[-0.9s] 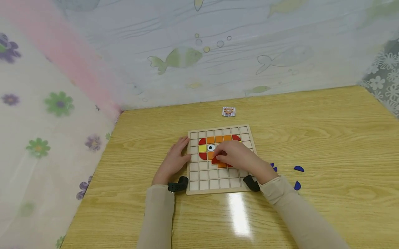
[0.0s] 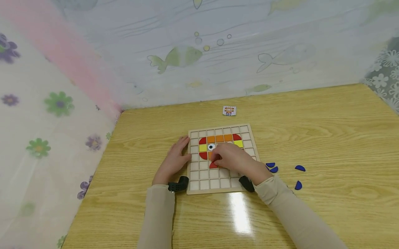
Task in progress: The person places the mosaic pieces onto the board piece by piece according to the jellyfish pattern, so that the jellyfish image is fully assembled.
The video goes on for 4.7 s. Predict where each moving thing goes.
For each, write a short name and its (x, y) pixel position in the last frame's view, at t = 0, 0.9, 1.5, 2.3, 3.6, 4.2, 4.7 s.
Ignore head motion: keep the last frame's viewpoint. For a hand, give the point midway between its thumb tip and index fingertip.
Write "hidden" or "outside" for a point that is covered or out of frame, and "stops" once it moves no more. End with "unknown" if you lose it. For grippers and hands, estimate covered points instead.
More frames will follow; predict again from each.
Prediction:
blue semicircle mosaic piece: (299, 185) (299, 185) (299, 185) (298, 187) (269, 176) (240, 164) (223, 165)
right hand: (211, 163) (232, 151) (256, 156) (290, 180) (266, 176) (236, 168) (219, 166)

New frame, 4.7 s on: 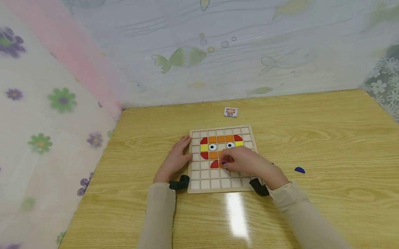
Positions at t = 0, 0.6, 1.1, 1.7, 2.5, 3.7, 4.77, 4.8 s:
blue semicircle mosaic piece: (224, 165) (217, 170) (214, 174) stops
right hand: (221, 165) (213, 167) (210, 171) (210, 172) (212, 170) (265, 157) (287, 167) (286, 166)

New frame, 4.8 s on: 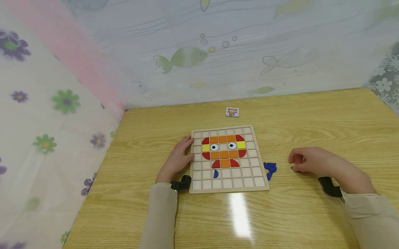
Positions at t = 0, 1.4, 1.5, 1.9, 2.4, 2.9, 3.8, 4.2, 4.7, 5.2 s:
blue semicircle mosaic piece: (296, 169) (273, 160) (270, 159) (256, 163) (237, 165) (222, 173) (217, 184) stops
right hand: (289, 166) (270, 161) (266, 160) (250, 161) (232, 164) (218, 171) (213, 181) (216, 177) (235, 160) (258, 157)

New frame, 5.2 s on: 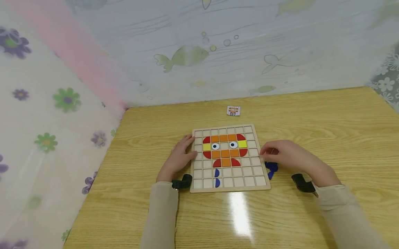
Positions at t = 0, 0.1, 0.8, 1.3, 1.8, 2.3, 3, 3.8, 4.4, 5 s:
blue semicircle mosaic piece: (273, 164) (273, 164) (272, 162) (272, 159) (272, 155) (266, 150) (239, 159) (228, 172) stops
right hand: (259, 157) (263, 157) (267, 160) (267, 160) (269, 155) (262, 151) (236, 159) (224, 168) (224, 170) (225, 172)

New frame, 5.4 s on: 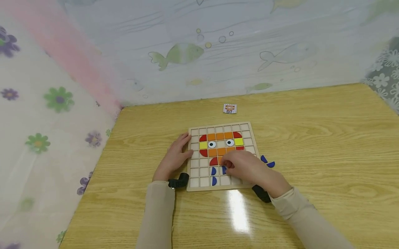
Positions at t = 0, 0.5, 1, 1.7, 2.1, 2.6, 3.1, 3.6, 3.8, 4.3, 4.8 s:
blue semicircle mosaic piece: (271, 165) (271, 165) (271, 165) (269, 164) (268, 161) (269, 159) (269, 153) (263, 150) (256, 150) (241, 156) (229, 169)
right hand: (222, 169) (236, 156) (256, 155) (265, 165) (265, 161) (265, 162) (265, 156) (261, 152) (253, 151) (237, 159) (225, 170)

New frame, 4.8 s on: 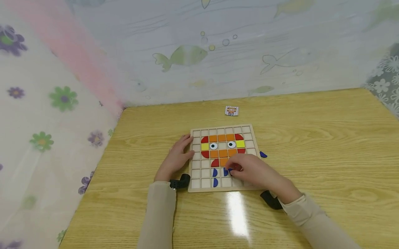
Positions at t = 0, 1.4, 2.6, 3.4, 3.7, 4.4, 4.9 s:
blue semicircle mosaic piece: (231, 170) (228, 183) stops
blue semicircle mosaic piece: (263, 154) (263, 154) (263, 154) (266, 153) (265, 152) (264, 150) (255, 152)
right hand: (227, 171) (224, 179) (255, 150) (260, 154) (260, 152) (260, 151) (249, 154)

